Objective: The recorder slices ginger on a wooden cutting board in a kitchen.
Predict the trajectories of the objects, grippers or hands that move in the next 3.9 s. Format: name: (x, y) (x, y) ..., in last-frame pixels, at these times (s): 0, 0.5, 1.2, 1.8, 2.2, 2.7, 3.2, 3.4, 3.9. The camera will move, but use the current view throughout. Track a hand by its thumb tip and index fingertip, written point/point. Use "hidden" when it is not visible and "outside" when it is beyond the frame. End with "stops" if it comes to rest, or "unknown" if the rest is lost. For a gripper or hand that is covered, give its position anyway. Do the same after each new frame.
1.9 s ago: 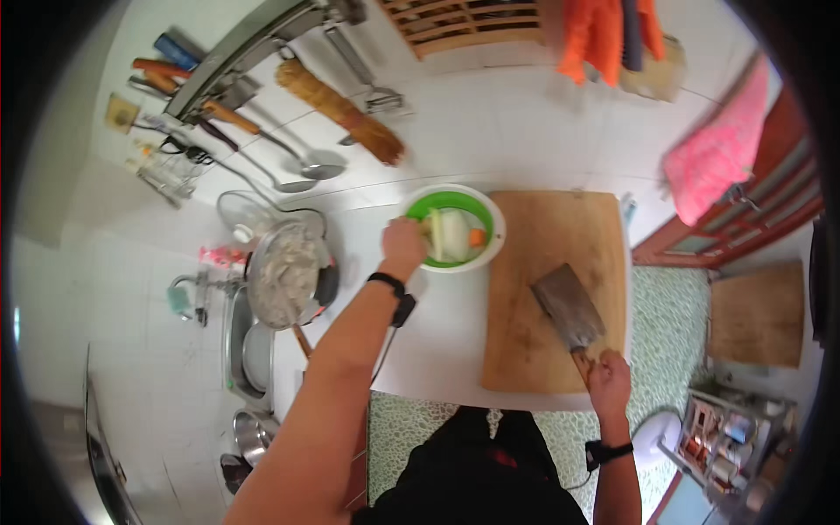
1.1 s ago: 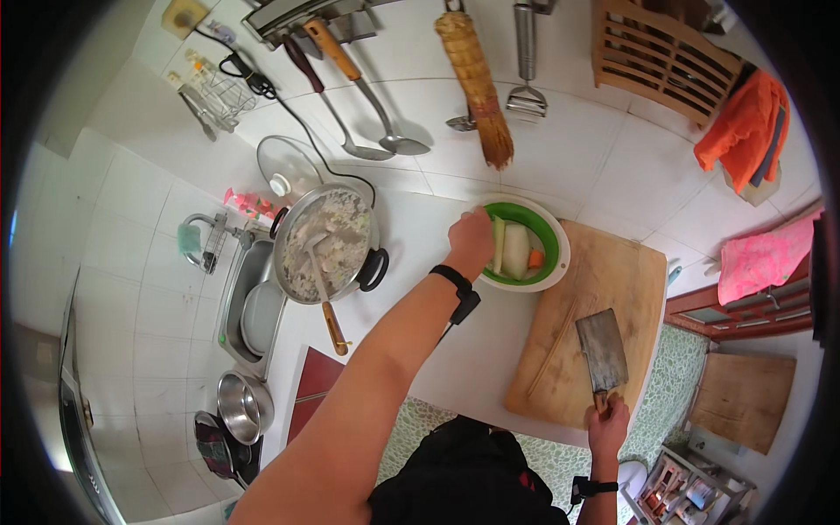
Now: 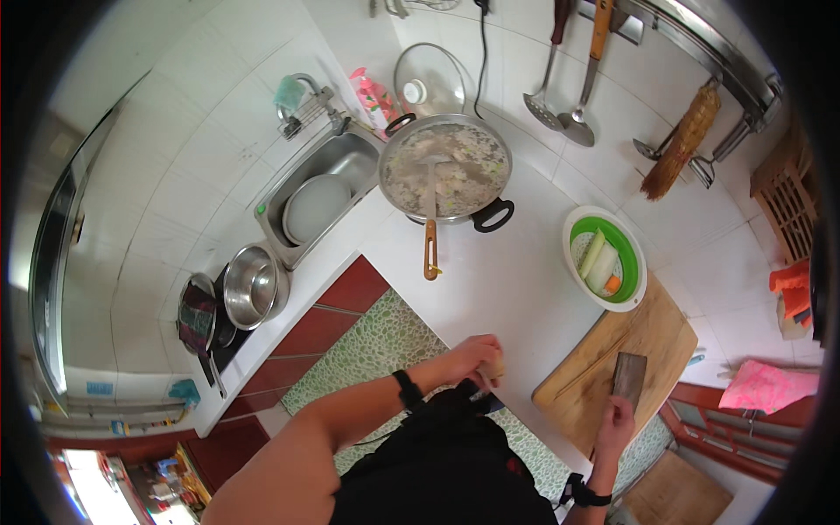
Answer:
piece of ginger: (496, 369) (345, 367) (284, 338) (269, 328) (307, 333) (361, 338) (422, 341) (424, 340) (385, 357)
stainless steel bowl: (255, 286) (255, 286) (256, 286) (248, 262) (353, 288) (447, 300) (465, 286) stops
metal ladle with wooden handle: (430, 214) (430, 214) (432, 203) (441, 197) (433, 204) (445, 276) (465, 324) (467, 319) (477, 321)
left hand: (500, 354)/(501, 357) (339, 341)/(345, 350) (270, 313)/(280, 313) (258, 304)/(266, 307) (335, 328)/(335, 330) (417, 323)/(421, 329) (433, 313)/(432, 321) (438, 311)/(437, 320) (391, 344)/(402, 345)
right hand: (609, 403)/(610, 400) (493, 306)/(493, 306) (447, 241)/(468, 239) (460, 227)/(476, 239) (473, 266)/(474, 279) (489, 331)/(473, 340) (490, 361)/(471, 372) (486, 354)/(467, 365) (486, 344)/(468, 358)

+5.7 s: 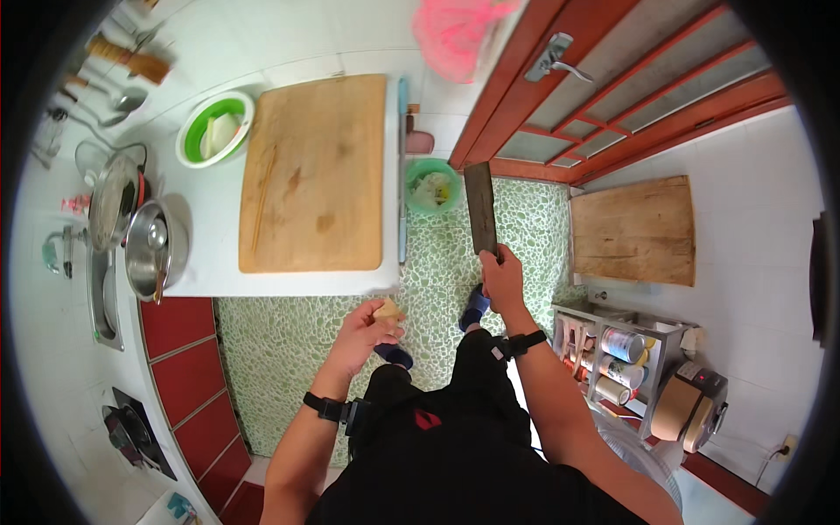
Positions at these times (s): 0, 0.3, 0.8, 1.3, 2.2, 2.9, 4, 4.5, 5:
piece of ginger: (387, 310) (448, 286) (465, 259) (443, 247) (439, 227) (433, 224) (438, 209) stops
cleaver with wooden handle: (482, 214) (517, 214) (493, 201) (452, 198) (432, 182) (441, 180) (436, 186) (431, 193) (432, 192)
green plastic waste bin: (430, 186) (430, 186) (430, 186) (430, 186) (431, 195) (444, 209) stops
left hand: (386, 321)/(390, 303) (450, 292)/(449, 280) (459, 244)/(468, 252) (438, 236)/(446, 241) (430, 219)/(439, 223) (433, 214)/(434, 216) (450, 211)/(442, 204) (448, 215)/(444, 212) (446, 216)/(441, 213)
right hand: (483, 251)/(481, 249) (520, 247)/(516, 246) (504, 229)/(502, 231) (472, 222)/(470, 216) (454, 196)/(449, 190) (464, 198)/(457, 190) (462, 204)/(456, 200) (457, 207)/(453, 205) (456, 207)/(452, 205)

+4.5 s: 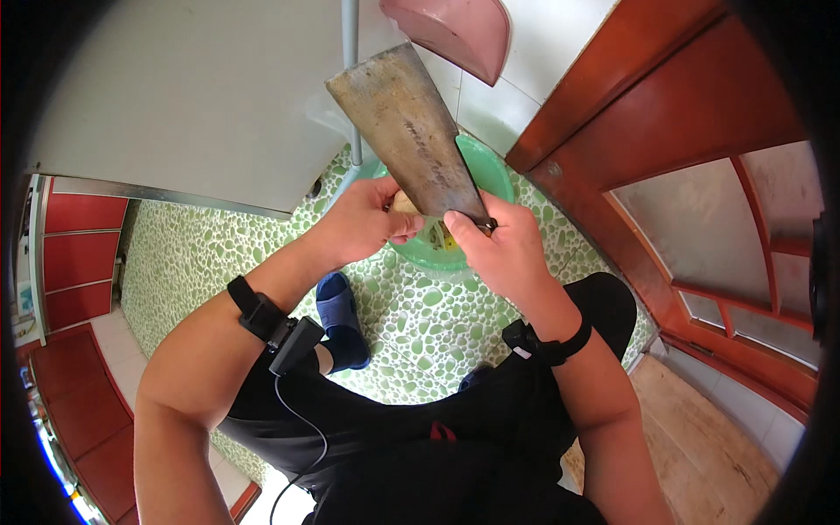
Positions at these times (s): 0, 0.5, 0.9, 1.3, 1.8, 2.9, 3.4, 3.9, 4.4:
cleaver with wooden handle: (407, 134) (414, 136) (414, 144) (425, 132) (427, 133) (421, 134) (452, 136) (442, 132) (469, 127)
left hand: (423, 220)/(426, 209) (422, 220)/(423, 207) (421, 227)/(420, 210) (427, 229)/(428, 223) (425, 222)/(424, 218) (423, 211)/(423, 216) (410, 195)/(415, 206) (419, 208)/(417, 206) (422, 205)/(423, 210)
right hand: (453, 218)/(451, 207) (450, 216)/(451, 206) (455, 223)/(456, 213) (457, 209)/(460, 202) (456, 210)/(458, 205) (463, 215)/(462, 205) (473, 204)/(474, 200) (469, 205)/(470, 201) (483, 202)/(482, 201)

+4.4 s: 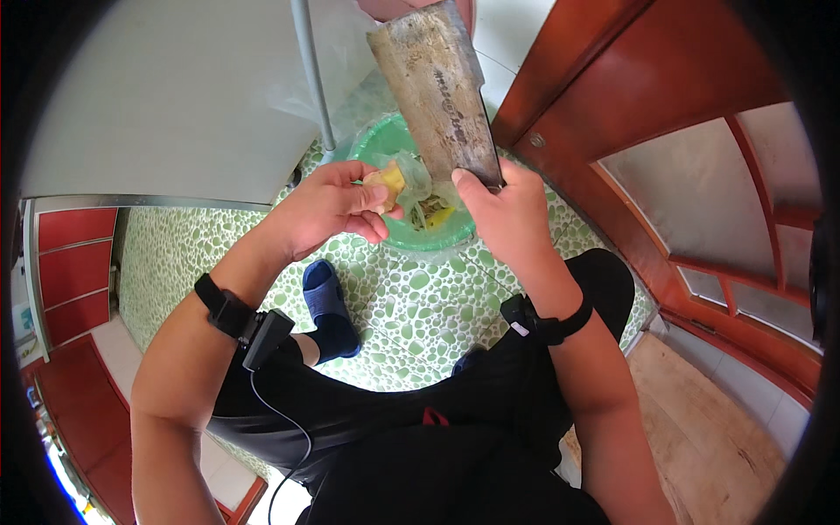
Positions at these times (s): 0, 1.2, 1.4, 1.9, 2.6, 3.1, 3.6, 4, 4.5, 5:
cleaver with wooden handle: (437, 98) (404, 109) (412, 112) (401, 110) (408, 110) (407, 107) (399, 117) (395, 119) (398, 118) (405, 114)
left hand: (390, 184)/(396, 189) (393, 185)/(400, 196) (394, 186)/(402, 199) (387, 180)/(392, 197) (371, 171)/(392, 192) (375, 167)/(403, 195) (396, 195)/(402, 204) (402, 201)/(406, 204) (397, 197)/(392, 213) (388, 190)/(388, 205)
right hand: (456, 177)/(457, 175) (443, 189)/(442, 186) (439, 192)/(441, 188) (441, 189)/(440, 186) (438, 193)/(439, 195) (441, 192)/(441, 188) (434, 199)/(433, 193) (433, 203)/(432, 195) (434, 193)/(434, 190) (440, 190)/(441, 189)

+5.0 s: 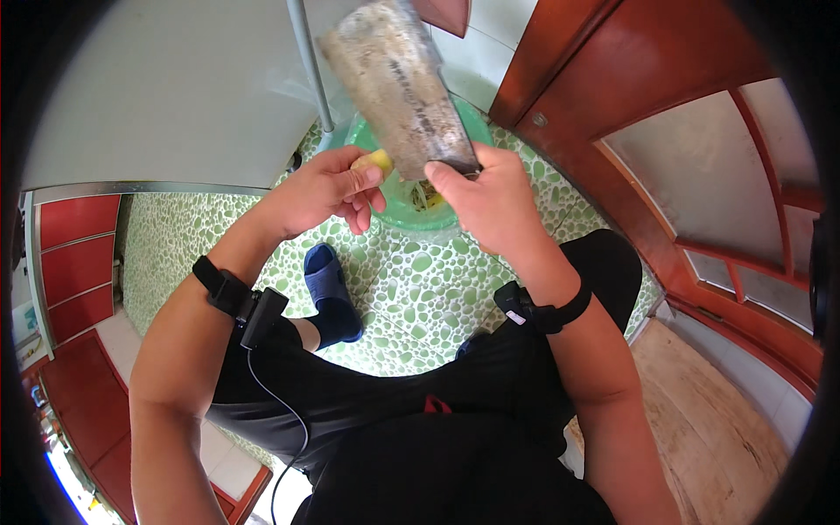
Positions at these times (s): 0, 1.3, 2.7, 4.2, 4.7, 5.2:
left hand: (382, 168)/(383, 184) (373, 148)/(387, 181) (375, 159)/(384, 187) (367, 146)/(388, 181) (363, 151)/(385, 187) (364, 154)/(382, 184)

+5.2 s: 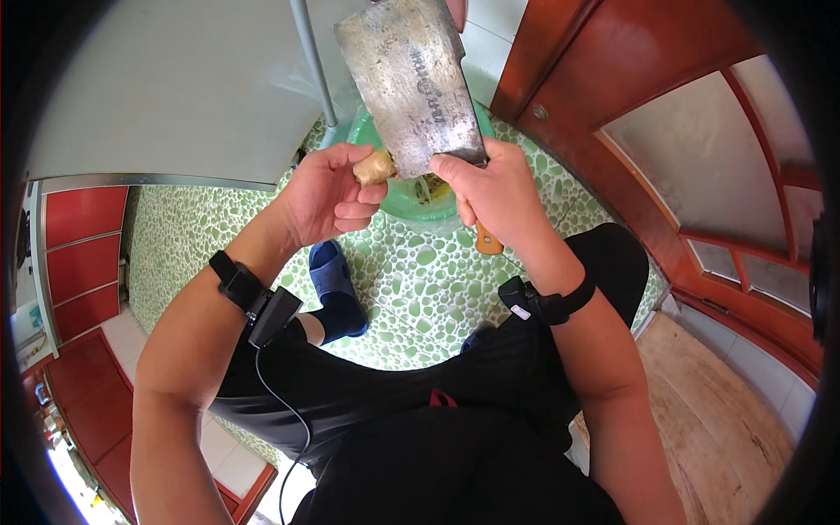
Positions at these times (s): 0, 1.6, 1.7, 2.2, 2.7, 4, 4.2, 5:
piece of ginger: (374, 167) (382, 164) (381, 165) (384, 165) (388, 166) (392, 170) (392, 171) (383, 170)
cleaver with wooden handle: (411, 89) (404, 92) (404, 93) (402, 88) (410, 87) (412, 86) (410, 88) (427, 86)
left hand: (367, 145)/(385, 174) (399, 169)/(388, 184) (399, 171)/(387, 187) (402, 174)/(388, 194) (406, 176)/(388, 194) unknown
right hand: (434, 163)/(439, 169) (437, 162)/(437, 167) (439, 160)/(439, 165) (436, 154)/(435, 160) (441, 154)/(443, 161) (443, 157)/(442, 160) (441, 161)/(439, 164) (450, 152)/(452, 157)

